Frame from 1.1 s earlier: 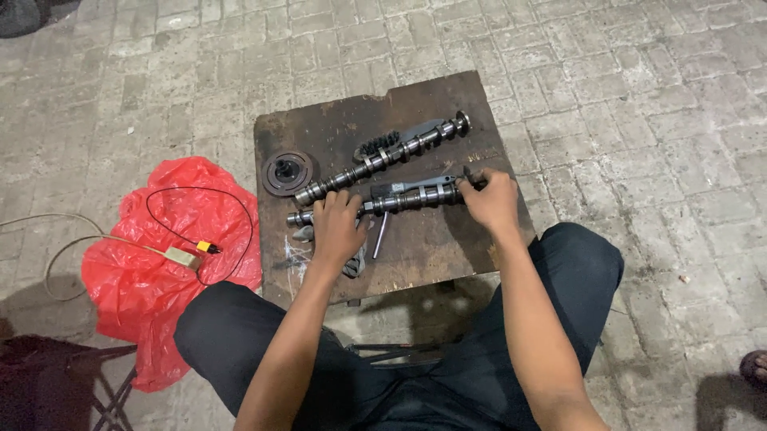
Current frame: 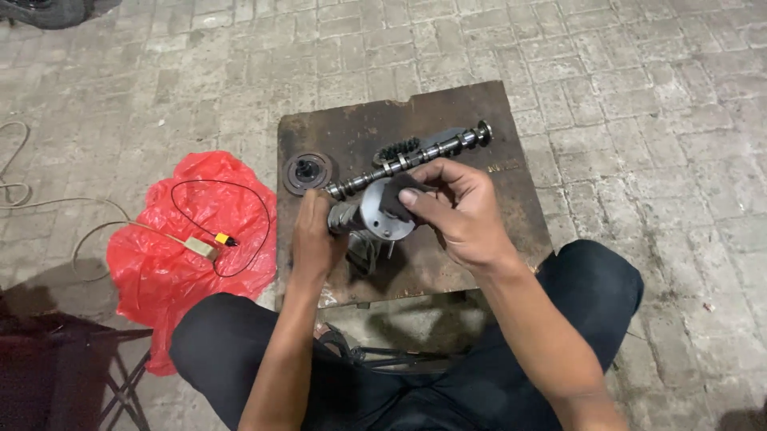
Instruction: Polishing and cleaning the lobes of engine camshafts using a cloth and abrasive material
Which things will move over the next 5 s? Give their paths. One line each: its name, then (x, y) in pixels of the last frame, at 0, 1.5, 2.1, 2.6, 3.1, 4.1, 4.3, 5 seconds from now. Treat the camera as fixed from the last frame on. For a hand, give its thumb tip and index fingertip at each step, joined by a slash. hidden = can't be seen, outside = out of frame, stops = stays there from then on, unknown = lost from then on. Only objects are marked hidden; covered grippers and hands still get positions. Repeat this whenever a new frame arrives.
steel camshaft with round end flange: (360, 213) (364, 235) (365, 222) (351, 237) (351, 233) (363, 197) (375, 234) (369, 195)
dark piece of sandpaper: (403, 195) (391, 219) (401, 222) (389, 247) (393, 240) (399, 208) (398, 219) (394, 209)
left hand: (340, 218)/(338, 208) (390, 248)/(402, 212) (404, 257)/(398, 170) (397, 293)/(372, 165) (397, 276)/(389, 160) (366, 227)/(379, 141) (415, 300)/(393, 154) (350, 217)/(392, 161)
right hand: (405, 194)/(412, 188) (383, 224)/(365, 189) (400, 219)/(387, 180) (383, 252)/(360, 192) (390, 241)/(367, 197) (406, 210)/(403, 155) (407, 207)/(386, 166) (404, 210)/(391, 131)

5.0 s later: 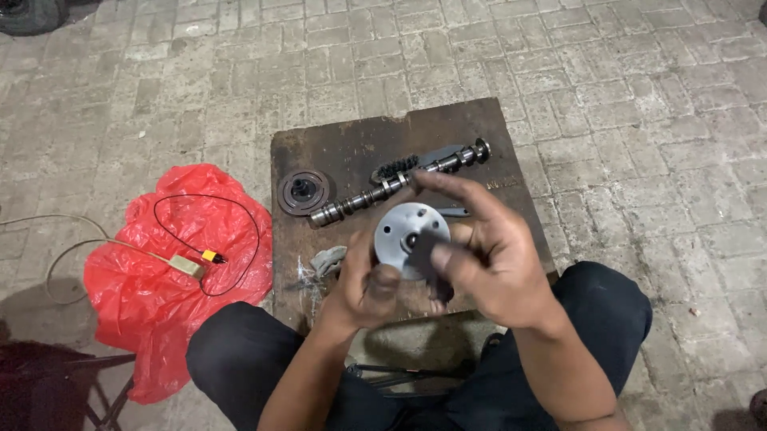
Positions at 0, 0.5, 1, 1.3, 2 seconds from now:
steel camshaft with round end flange: (401, 241) (405, 270) (404, 266) (409, 271) (409, 274)
dark piece of sandpaper: (428, 255) (435, 287) (435, 260) (442, 261) (446, 281)
left hand: (387, 269)/(422, 202) (376, 275)/(427, 271) (380, 266)/(439, 249) (388, 272)/(431, 270) (417, 276)/(406, 281)
right hand: (438, 256)/(424, 174) (456, 285)/(410, 225) (435, 264)/(418, 222) (442, 271)/(422, 228) (449, 286)/(432, 234)

